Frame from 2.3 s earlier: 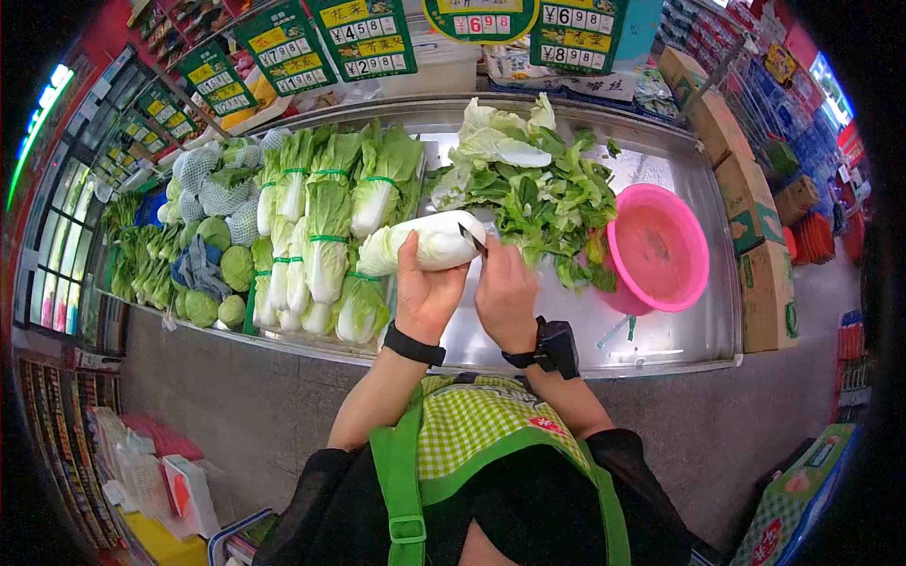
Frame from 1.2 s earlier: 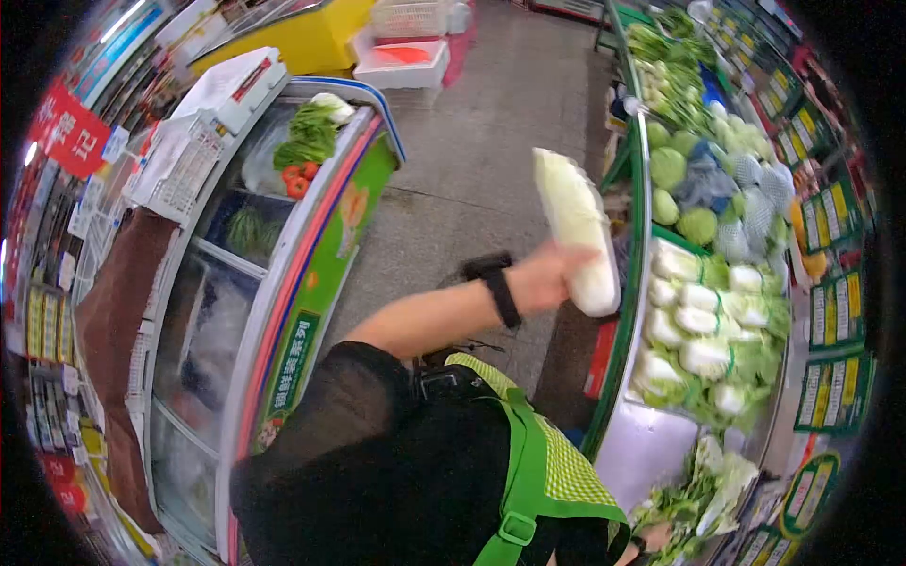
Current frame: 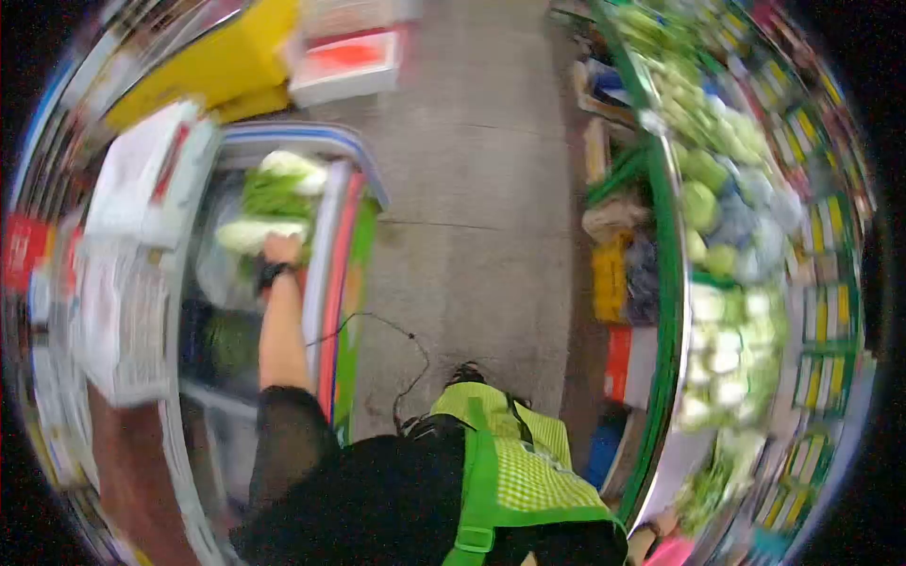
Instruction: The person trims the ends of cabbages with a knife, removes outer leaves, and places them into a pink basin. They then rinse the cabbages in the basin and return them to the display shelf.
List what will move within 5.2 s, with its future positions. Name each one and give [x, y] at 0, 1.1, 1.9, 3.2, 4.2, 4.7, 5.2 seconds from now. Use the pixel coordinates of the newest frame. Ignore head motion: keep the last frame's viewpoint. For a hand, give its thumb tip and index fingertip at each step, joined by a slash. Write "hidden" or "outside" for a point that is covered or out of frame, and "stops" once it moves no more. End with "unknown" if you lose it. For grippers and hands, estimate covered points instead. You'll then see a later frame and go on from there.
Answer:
small black knife: hidden [638, 545] [703, 492] [728, 518] [707, 541] [716, 534] outside
pale napa cabbage: [260, 235] [539, 383] hidden hidden hidden hidden hidden
pale napa cabbage: [736, 363] [736, 363] [774, 383] [740, 504] [722, 504] [711, 517] [739, 482]
green twist tie: [740, 363] [740, 363] [774, 381] [737, 499] [719, 495] [708, 510] outside
left hand: [294, 247]/[286, 250] [714, 371]/[725, 358] [769, 396]/[764, 396] [730, 523]/[744, 497] [716, 516]/[726, 496] [707, 504]/[728, 505] [743, 484]/[730, 492]
right hand: [677, 497]/[673, 496] [636, 536]/[631, 538] [702, 496]/[699, 490] [726, 520]/[723, 518] [705, 541]/[706, 541] [711, 537]/[714, 538] outside

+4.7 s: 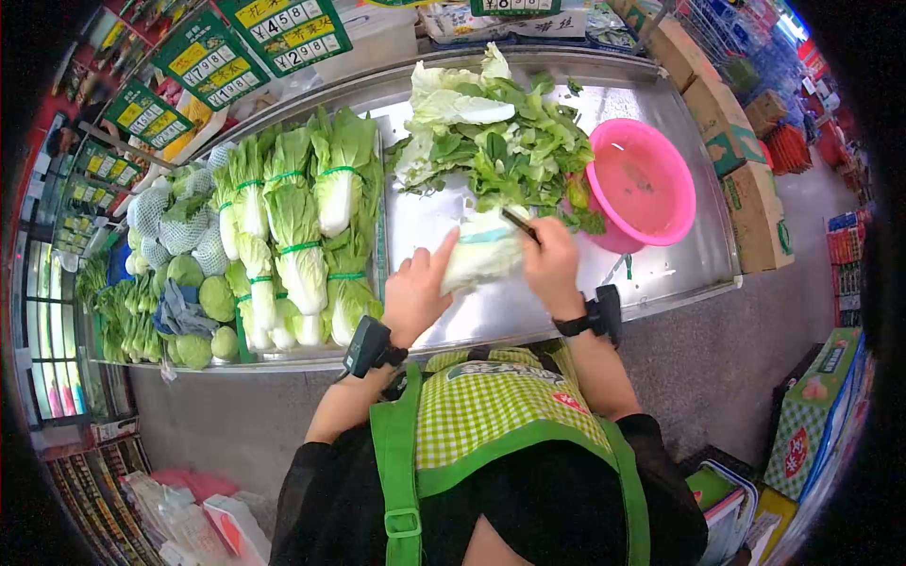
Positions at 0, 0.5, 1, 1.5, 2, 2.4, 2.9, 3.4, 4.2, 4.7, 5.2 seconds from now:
small black knife: [521, 225] [677, 273] [500, 231] [459, 238] [485, 221] [467, 244] [486, 220] [477, 249] [447, 270] [439, 269] [449, 257]
pale napa cabbage: [486, 252] [402, 223] [425, 215] [417, 230] [422, 222] [419, 224] [388, 220] [354, 219] [349, 233] [345, 236] [289, 290]
green twist tie: [486, 236] [650, 284] stops
left hand: [448, 295]/[449, 232] [391, 236]/[427, 232] [398, 203]/[431, 194] [401, 215]/[432, 207] [401, 209]/[429, 202] [405, 211]/[434, 204] [381, 230]/[423, 207] [372, 261]/[407, 219] [327, 267]/[406, 231] [328, 254]/[375, 231] [313, 312]/[323, 284]
right hand: [529, 237]/[531, 228] [672, 273]/[679, 275] [513, 250]/[518, 236] [477, 253]/[481, 249] [504, 234]/[505, 236] [486, 258]/[489, 252] [498, 238]/[500, 229] [448, 266]/[457, 255] [416, 291]/[420, 280] [410, 286]/[416, 274] [427, 285]/[432, 275]

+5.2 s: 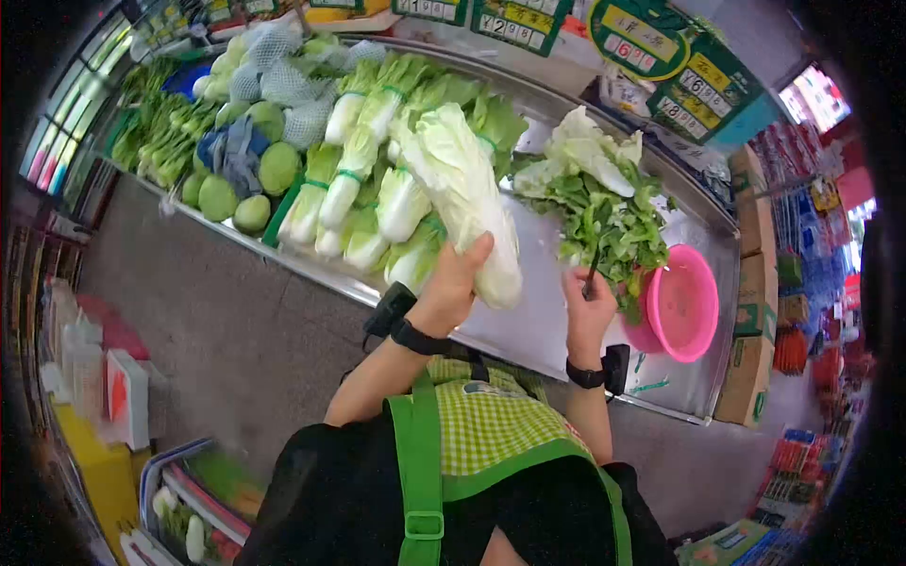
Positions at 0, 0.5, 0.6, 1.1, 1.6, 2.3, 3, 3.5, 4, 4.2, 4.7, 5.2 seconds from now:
small black knife: [593, 269] [541, 360] [539, 371] [525, 393] [499, 399] [461, 407] hidden hidden hidden hidden hidden hidden
pale napa cabbage: [462, 202] [492, 371] [488, 391] [413, 448] [337, 520] [328, 479] [321, 454] [204, 526] [171, 542] [171, 537] [172, 533] [177, 524]
pale cabbage leaf: hidden hidden hidden [451, 228] [467, 224] [598, 162] stops
left hand: [487, 237]/[491, 220] [479, 357]/[494, 324] [473, 374]/[489, 338] [425, 419]/[442, 379] [317, 446]/[366, 401] [334, 414]/[351, 370] [304, 386]/[328, 361] [197, 497]/[199, 480] [171, 529]/[183, 540] [168, 519]/[187, 540] [190, 516]/[188, 519] [168, 370]/[168, 364]
right hand: [562, 280]/[568, 275] [506, 391]/[525, 374] [504, 404]/[522, 386] [491, 415]/[497, 398] [510, 411]/[481, 429] [440, 437]/[439, 422] [561, 359]/[562, 350] [565, 340]/[565, 337] [384, 361]/[389, 372] [338, 372]/[346, 381] [288, 385]/[294, 390] [395, 395]/[399, 403]

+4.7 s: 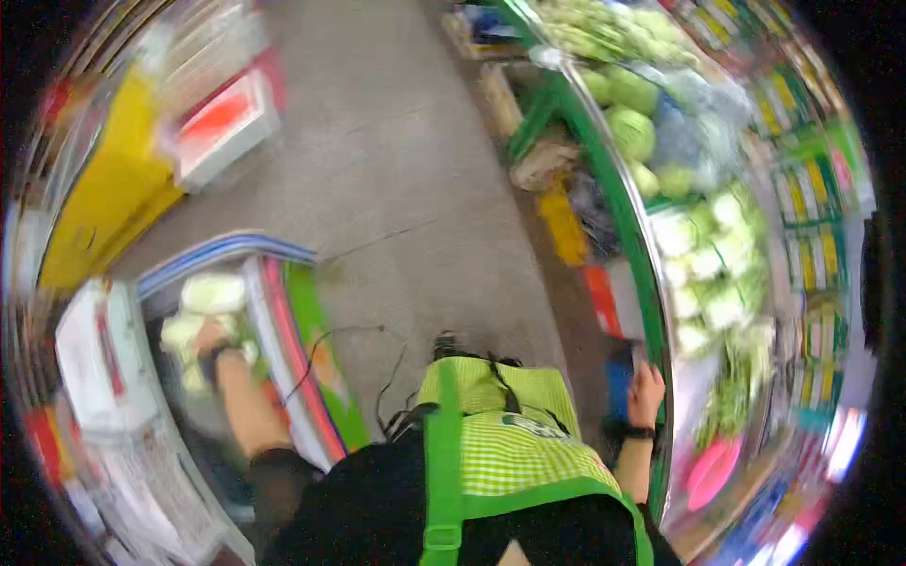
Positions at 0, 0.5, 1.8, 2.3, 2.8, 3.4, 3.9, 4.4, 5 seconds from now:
small black knife: hidden hidden [750, 409] [757, 443] [758, 447] [751, 458] [716, 487] [688, 507] [750, 452]
pale napa cabbage: [187, 334] [217, 337] stops
pale napa cabbage: [718, 257] [718, 257] [772, 354] [763, 428] [766, 437] [757, 428] [739, 449] [754, 430] [765, 429]
green twist tie: [719, 257] [719, 257] [774, 349] [766, 423] [767, 435] [759, 425] [753, 454] [692, 488] [692, 488]
left hand: [228, 327]/[219, 325] [515, 214]/[509, 204] [776, 361]/[767, 358] [766, 427]/[757, 434] [764, 450]/[759, 442] [754, 440]/[754, 430] [731, 450]/[747, 431] [758, 425]/[751, 434] [767, 423]/[760, 433]
right hand: [643, 363]/[642, 369] [656, 413]/[654, 420] [748, 419]/[746, 412] [755, 450]/[755, 448] [756, 452]/[755, 452] [751, 455]/[755, 455] [746, 471]/[746, 472] [684, 504]/[682, 508] [750, 451]/[749, 450]

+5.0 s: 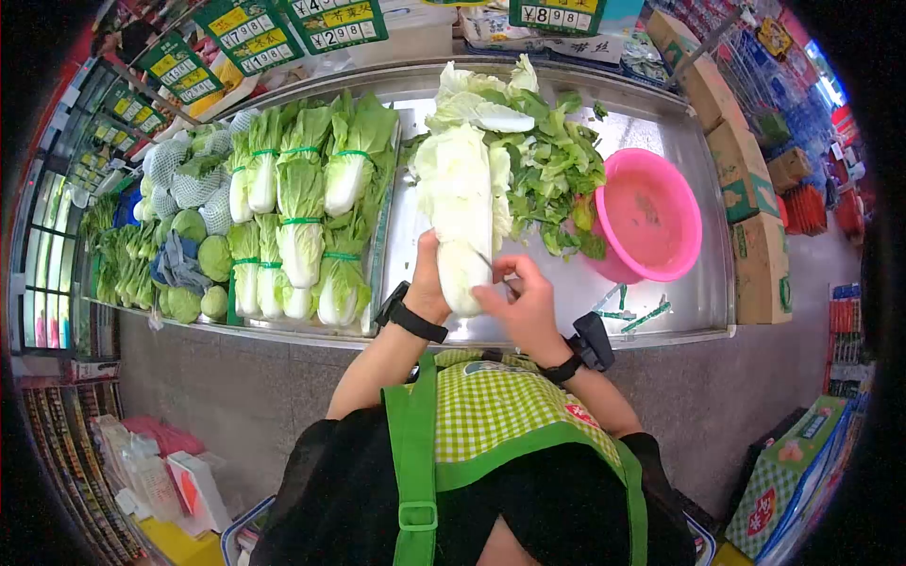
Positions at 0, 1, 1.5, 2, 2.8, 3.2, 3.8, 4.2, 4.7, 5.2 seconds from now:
small black knife: [495, 273] hidden hidden hidden [511, 244] [480, 254] [492, 251] [519, 240] [524, 248] [476, 266]
pale napa cabbage: [462, 216] [393, 227] [378, 226] [419, 204] [458, 255] [465, 256] [463, 257] [467, 268] [405, 233] [392, 211]
pale cabbage leaf: hidden [569, 231] [517, 152] stops
left hand: [429, 225]/[481, 220] [373, 232]/[417, 212] [358, 226]/[393, 206] [408, 232]/[418, 226] [477, 271]/[472, 227] [483, 271]/[466, 234] [480, 274]/[467, 240] [479, 284]/[469, 249] [478, 273]/[480, 239] [423, 247]/[423, 230]
right hand: [482, 284]/[493, 271] [459, 287]/[477, 251] [542, 171]/[546, 174] [487, 247]/[487, 232] [494, 266]/[505, 226] [510, 271]/[504, 246] [523, 263]/[515, 244] [533, 260]/[528, 245] [495, 261]/[494, 251] [470, 271]/[461, 271]

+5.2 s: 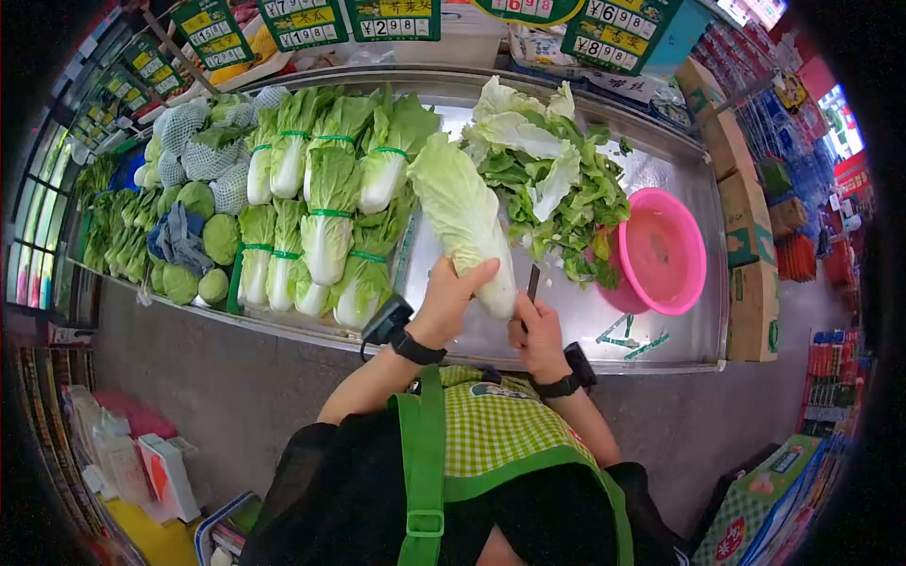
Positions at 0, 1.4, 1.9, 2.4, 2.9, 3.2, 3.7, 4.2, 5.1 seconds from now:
small black knife: [532, 287] hidden hidden hidden hidden hidden [526, 401] [548, 371] hidden
pale napa cabbage: [464, 222] outside outside outside stops
leafy green banded cabbage: [330, 215] [330, 215] [330, 215] [330, 215] [330, 215] [330, 215] [330, 215] [332, 216] [429, 211]
left hand: [494, 264]/[488, 246] outside outside outside [215, 564]/[222, 565] [215, 498]/[215, 495] [292, 316]/[287, 306] [339, 229]/[330, 222] [377, 213]/[454, 195]
right hand: [528, 292]/[515, 290] [528, 326]/[540, 312] [442, 398]/[453, 385] [483, 379]/[488, 371] [438, 444]/[448, 437] [462, 449]/[465, 445] [511, 408]/[511, 405] [528, 375]/[530, 373] [568, 298]/[567, 291]

